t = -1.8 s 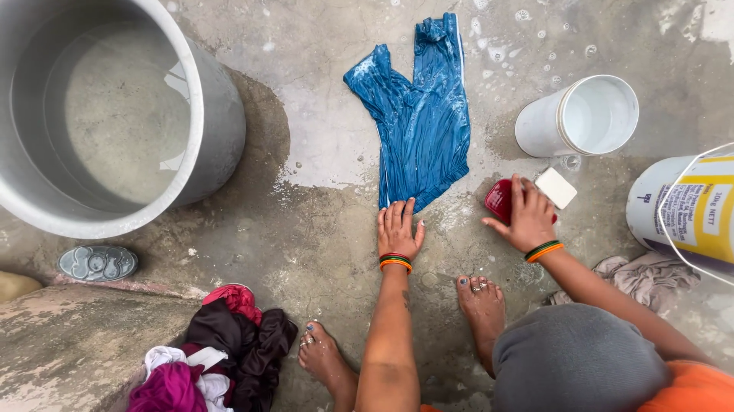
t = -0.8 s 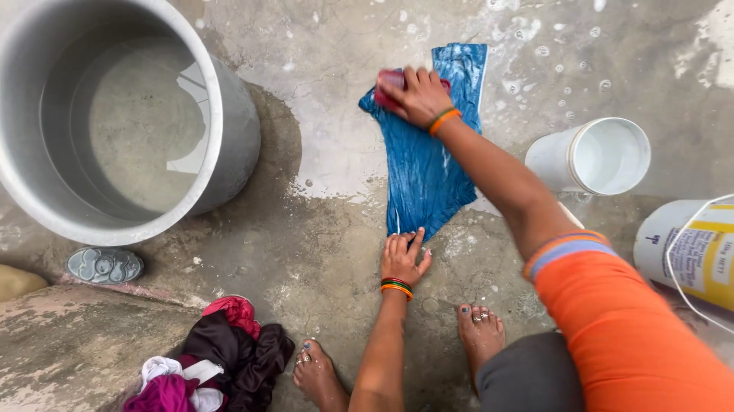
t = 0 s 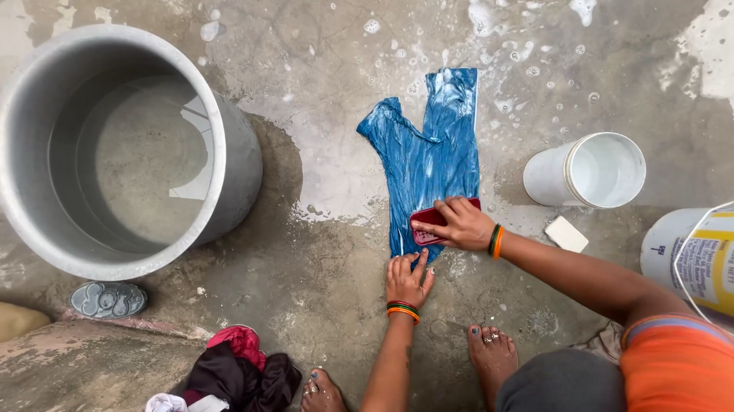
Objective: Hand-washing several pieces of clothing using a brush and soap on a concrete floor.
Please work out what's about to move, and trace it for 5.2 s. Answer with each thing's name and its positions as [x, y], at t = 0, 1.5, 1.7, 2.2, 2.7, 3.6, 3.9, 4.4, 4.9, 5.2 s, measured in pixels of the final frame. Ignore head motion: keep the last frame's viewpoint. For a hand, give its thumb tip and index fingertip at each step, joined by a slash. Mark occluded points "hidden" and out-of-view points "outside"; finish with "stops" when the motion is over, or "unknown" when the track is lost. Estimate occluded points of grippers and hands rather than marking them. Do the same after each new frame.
blue shorts: [430, 160] [419, 185] [417, 175] [430, 176] [457, 172] [390, 240] [415, 176] [489, 196] [454, 193] [456, 195]
red scrub brush: [442, 222] [417, 166] [421, 131] [481, 143] [537, 256] stops
left hand: [431, 267]/[424, 247] [443, 270]/[436, 244] [442, 267]/[435, 243] [423, 214]/[412, 196] [440, 143]/[438, 161] [500, 236]/[471, 192] [535, 205]/[518, 193] [484, 184]/[462, 171] [490, 212]/[481, 197] [566, 223]/[559, 214]
right hand: [425, 223]/[409, 200] [401, 187]/[382, 162] [396, 149]/[389, 115] [457, 155]/[458, 121] [471, 188]/[462, 137] [460, 141]/[436, 167] [468, 90]/[460, 119] [460, 157]/[437, 182] [458, 133]/[437, 151] [486, 167]/[465, 167]

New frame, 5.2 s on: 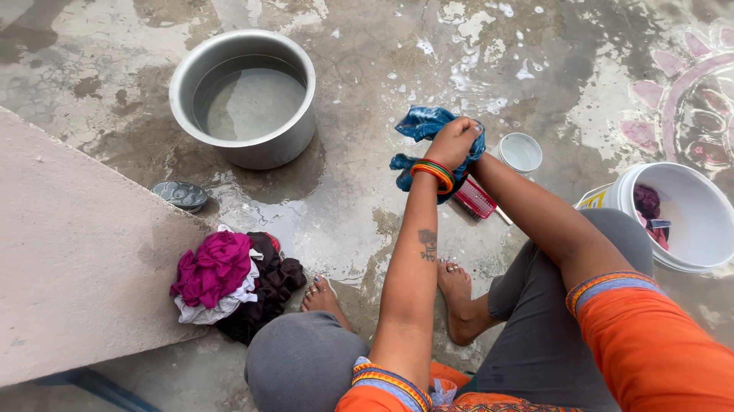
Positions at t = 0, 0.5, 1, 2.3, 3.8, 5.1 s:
blue shorts: [430, 137] [421, 163] [448, 123] [423, 133] [446, 124] [430, 155]
left hand: [476, 128]/[475, 132] [375, 104]/[375, 107] [425, 123]/[432, 143] [430, 107]/[416, 97] [440, 120]/[431, 115] [418, 138]/[415, 141]
right hand: [444, 136]/[434, 136] [416, 177]/[414, 174] [443, 108]/[449, 121] [439, 130]/[430, 133] [448, 117]/[438, 118] [442, 114]/[439, 127]

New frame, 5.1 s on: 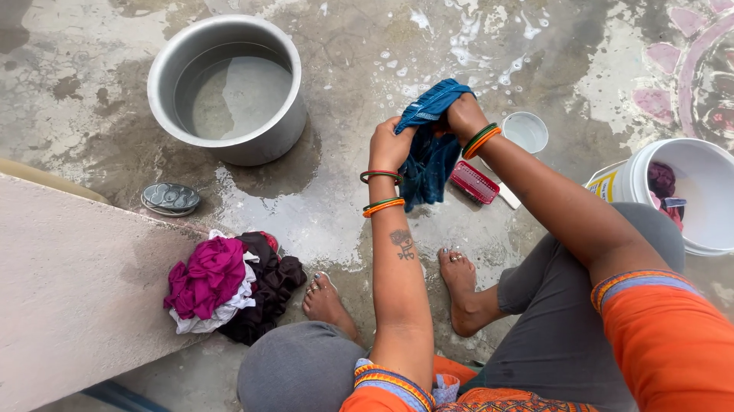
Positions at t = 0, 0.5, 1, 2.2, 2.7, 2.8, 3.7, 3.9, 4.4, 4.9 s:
blue shorts: [429, 140] [429, 113] [425, 122] [433, 151] [453, 56] [421, 92] [406, 156] [407, 171] [405, 180] [412, 183]
white soap bar: [509, 197] [509, 197] [509, 197] [509, 197] [509, 197] [509, 197] [516, 198] [498, 182] [411, 137] [474, 162]
left hand: [415, 123]/[412, 126] [418, 118]/[415, 104] [467, 119]/[453, 94] [409, 169]/[407, 175] [400, 77]/[394, 71] [393, 141]/[394, 139] [410, 205]/[411, 199] [414, 235]/[414, 217] [416, 244]/[414, 224] [418, 246]/[415, 225]
right hand: [440, 95]/[437, 109] [425, 121]/[419, 121] [434, 102]/[408, 117] [451, 121]/[442, 116] [496, 57]/[496, 59] [475, 114]/[467, 113] [514, 215]/[508, 194] [494, 194]/[490, 184] [399, 159]/[397, 145] [470, 180]/[470, 171]

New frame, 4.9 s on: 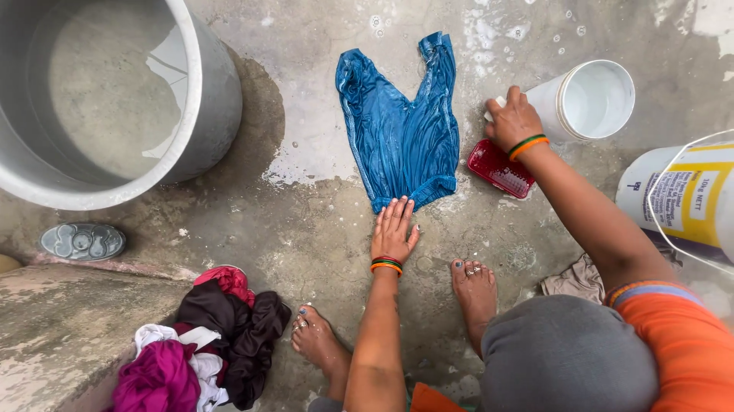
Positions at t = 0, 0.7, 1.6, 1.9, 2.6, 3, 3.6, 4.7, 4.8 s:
blue shorts: [404, 135] [393, 130] [405, 123] [397, 127] [397, 124] [408, 13] [381, 116] [386, 100] [383, 99]
red scrub brush: [501, 168] [413, 152] [396, 161] [371, 47] [484, 41] [497, 56] [463, 67] [396, 136] [399, 132]
white soap bar: [495, 109] [495, 139] stops
left hand: [416, 224]/[411, 197] [412, 229]/[405, 201] [420, 224]/[409, 195] [414, 222]/[405, 194] [371, 159]/[361, 154] outside [419, 207]/[405, 185] [420, 202]/[410, 179] [421, 203]/[410, 179]
right hand: [487, 124]/[488, 106] [404, 166]/[378, 148] [384, 168]/[362, 153] [353, 85]/[340, 55] [450, 57]/[466, 15] [467, 68]/[480, 21] [446, 97]/[443, 55] [390, 159]/[369, 137] [391, 157]/[368, 137]

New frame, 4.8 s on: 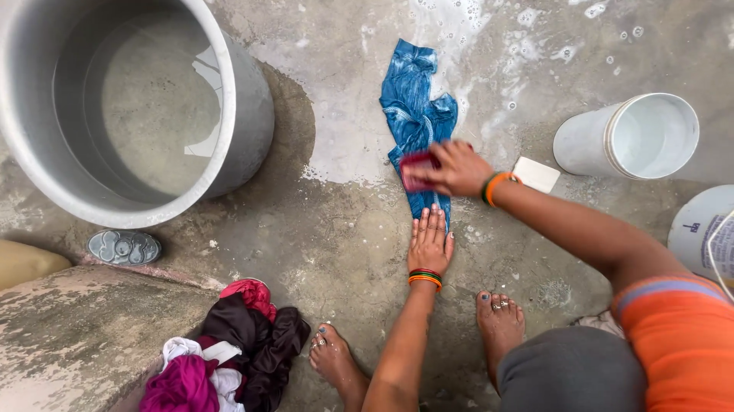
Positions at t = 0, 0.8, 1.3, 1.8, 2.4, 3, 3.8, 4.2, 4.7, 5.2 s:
blue shorts: [417, 126] [419, 134] outside [427, 44] [441, 144] [442, 149] [460, 131] [414, 155] [462, 159] [440, 172]
red scrub brush: [432, 168] [456, 74] [522, 88] [521, 83] [484, 121] [443, 174] [572, 107] stops
left hand: [451, 234]/[441, 209] [421, 177]/[393, 167] outside [444, 167]/[448, 158] [457, 232]/[448, 215] [459, 238]/[447, 228] [470, 164]/[460, 145] [399, 172]/[408, 123] [409, 174]/[427, 114] [378, 192]/[382, 130]
right hand: [422, 189]/[400, 169] [436, 90]/[439, 54] [498, 99]/[507, 59] [495, 102]/[503, 60] [460, 143]/[466, 105] [425, 180]/[409, 153] [509, 81]/[456, 102] [395, 165]/[390, 136] [455, 241]/[441, 202] [463, 221]/[434, 176]

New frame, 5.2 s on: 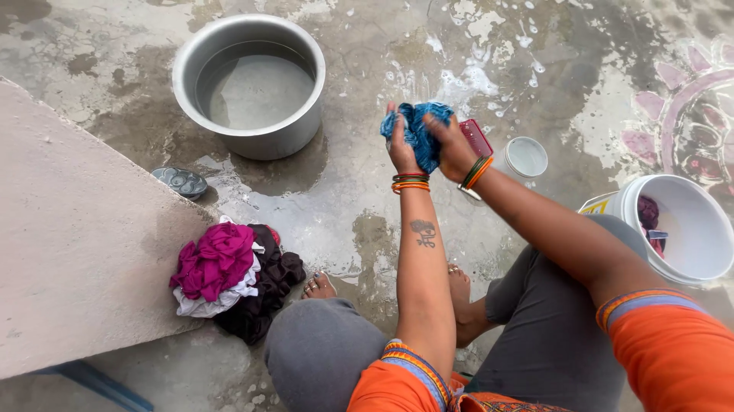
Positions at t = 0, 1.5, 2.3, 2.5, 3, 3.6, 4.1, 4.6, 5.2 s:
blue shorts: [420, 133] [434, 121] [420, 138] [420, 118] [417, 125] [397, 182] [394, 182] [418, 144] [438, 96]
small white plastic container: [523, 159] [523, 159] [523, 159] [523, 159] [523, 159] [527, 158] [488, 185] [552, 178] [543, 185]
left hand: [394, 120]/[397, 103] [446, 107]/[447, 105] [394, 96]/[409, 84] [360, 102]/[368, 94] [341, 141]/[332, 134] [420, 199]/[418, 176] [426, 187]/[429, 182] [418, 134]/[417, 125] [423, 88]/[419, 77]
right hand: [438, 105]/[425, 102] [442, 112]/[435, 114] [437, 106]/[437, 112] [470, 75]/[466, 87] [497, 89]/[492, 96] [521, 181]/[533, 182] [500, 206]/[504, 201] [533, 193]/[546, 191] [432, 68]/[426, 60]

